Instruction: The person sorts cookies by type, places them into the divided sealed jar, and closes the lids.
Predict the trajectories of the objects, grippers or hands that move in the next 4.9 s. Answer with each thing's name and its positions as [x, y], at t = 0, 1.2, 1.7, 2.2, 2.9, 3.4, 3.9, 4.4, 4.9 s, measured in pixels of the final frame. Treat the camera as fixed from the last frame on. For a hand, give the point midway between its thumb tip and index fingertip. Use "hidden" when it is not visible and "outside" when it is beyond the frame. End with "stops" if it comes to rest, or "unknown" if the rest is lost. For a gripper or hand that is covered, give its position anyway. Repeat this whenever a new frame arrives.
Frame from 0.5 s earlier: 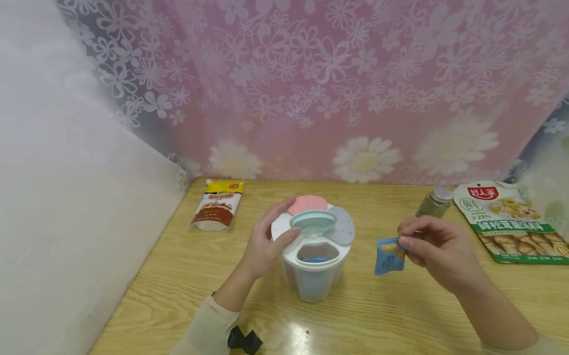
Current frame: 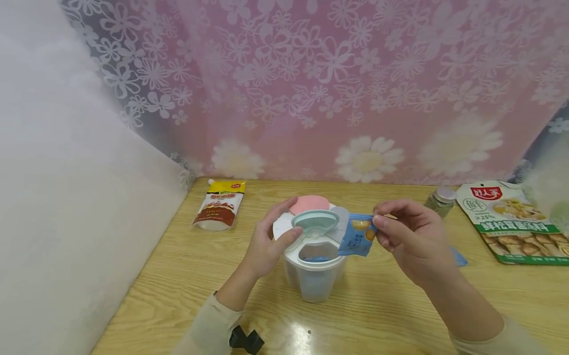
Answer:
blue cookie packet: [357, 236] [319, 252] stops
blue cookie packet: [459, 258] [459, 258] [459, 258] [459, 258] [459, 258] [459, 258] [447, 257] [449, 258] [436, 271]
right hand: [383, 217] [358, 233] [387, 233] [409, 236] [439, 245] [449, 252] [448, 255] [447, 252] [438, 254]

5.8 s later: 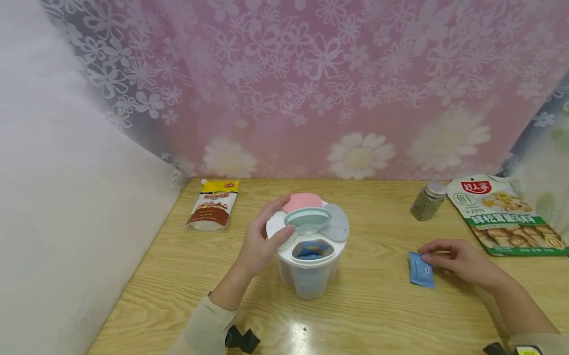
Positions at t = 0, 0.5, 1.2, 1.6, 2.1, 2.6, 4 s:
blue cookie packet: [421, 270] [410, 265] [390, 255] [366, 246] [321, 238] [309, 248] hidden
mint green flip lid of the divided jar: [308, 219] [308, 219] [308, 219] [308, 219] [308, 219] [308, 219] [309, 247]
right hand: [427, 253] [421, 251] [406, 240] [384, 231] [346, 228] [329, 243] [329, 229]

